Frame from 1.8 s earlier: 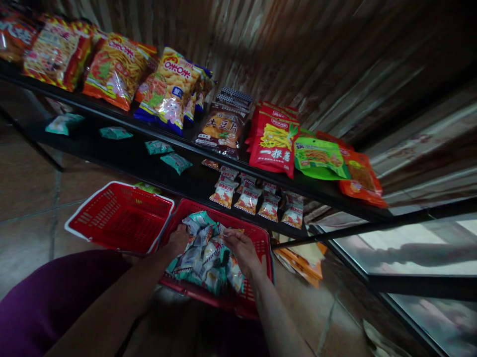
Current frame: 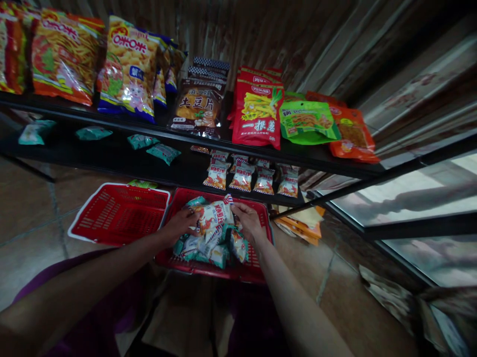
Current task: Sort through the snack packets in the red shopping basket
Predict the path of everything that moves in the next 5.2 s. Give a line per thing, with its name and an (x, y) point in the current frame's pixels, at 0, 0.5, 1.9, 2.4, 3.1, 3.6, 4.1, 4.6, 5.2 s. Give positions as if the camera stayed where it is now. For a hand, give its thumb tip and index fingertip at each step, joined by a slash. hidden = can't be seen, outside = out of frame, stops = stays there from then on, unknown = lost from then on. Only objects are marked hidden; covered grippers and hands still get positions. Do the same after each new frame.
white and orange snack packet: (211, 218) (217, 223) (209, 200) (211, 204) (209, 207) (208, 208) (205, 213) (198, 223) (202, 222)
left hand: (204, 214)/(203, 216) (211, 239)/(210, 236) (212, 219)/(210, 217) (194, 193)/(194, 198) (194, 191)/(190, 197) (193, 193)/(191, 197) stops
right hand: (230, 207)/(229, 206) (227, 200)/(225, 203) (211, 214)/(215, 216) (213, 216)/(217, 220) unknown

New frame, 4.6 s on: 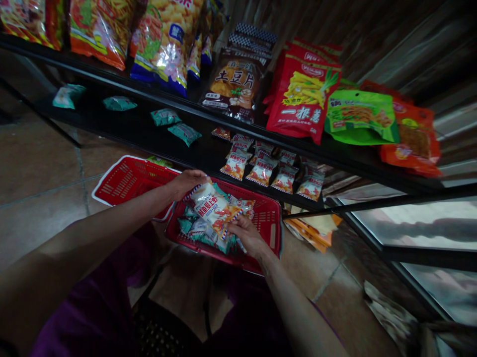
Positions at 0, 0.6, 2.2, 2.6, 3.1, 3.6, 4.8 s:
white and orange snack packet: (214, 207) (218, 207) (219, 205) (220, 205) (218, 205) (219, 202) (218, 197)
right hand: (223, 225)/(228, 226) (238, 209)/(237, 214) (243, 208)/(241, 207) (243, 209)/(244, 210) (242, 208)/(244, 209) (240, 209)/(240, 209) (223, 219)/(218, 214)

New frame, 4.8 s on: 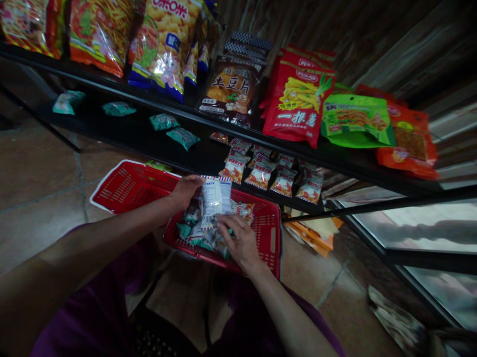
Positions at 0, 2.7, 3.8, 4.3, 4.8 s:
white and orange snack packet: (216, 201) (237, 207) (234, 225) (223, 232) (217, 213)
left hand: (205, 181)/(203, 184) (219, 210)/(220, 206) (223, 207)/(216, 203) (222, 203)/(222, 205) (210, 187)/(211, 192)
right hand: (221, 223)/(216, 219) (253, 196)/(254, 203) (241, 199)/(240, 203) (229, 205)/(227, 212) (234, 215)/(228, 211)

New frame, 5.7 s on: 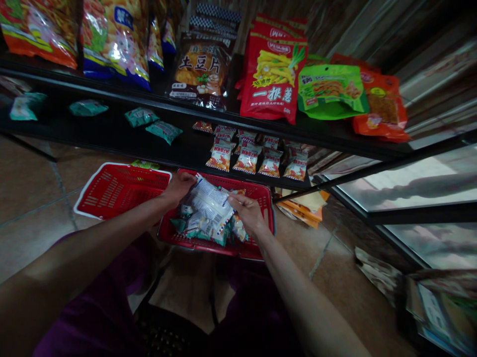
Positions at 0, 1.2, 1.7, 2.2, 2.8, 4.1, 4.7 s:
white and orange snack packet: (209, 204) (204, 211) (203, 211) (206, 200) (213, 193) (212, 184) (216, 193)
left hand: (196, 181)/(197, 186) (199, 189)/(196, 189) (195, 194)/(193, 191) (192, 185)/(195, 182) (197, 181)/(194, 180) (211, 192)/(210, 184) (210, 200)/(211, 188)
right hand: (227, 198)/(225, 197) (222, 216)/(206, 197) (219, 214)/(208, 199) (209, 218)/(210, 191) (224, 196)/(218, 193) (223, 189)/(218, 189) (225, 184)/(223, 185)

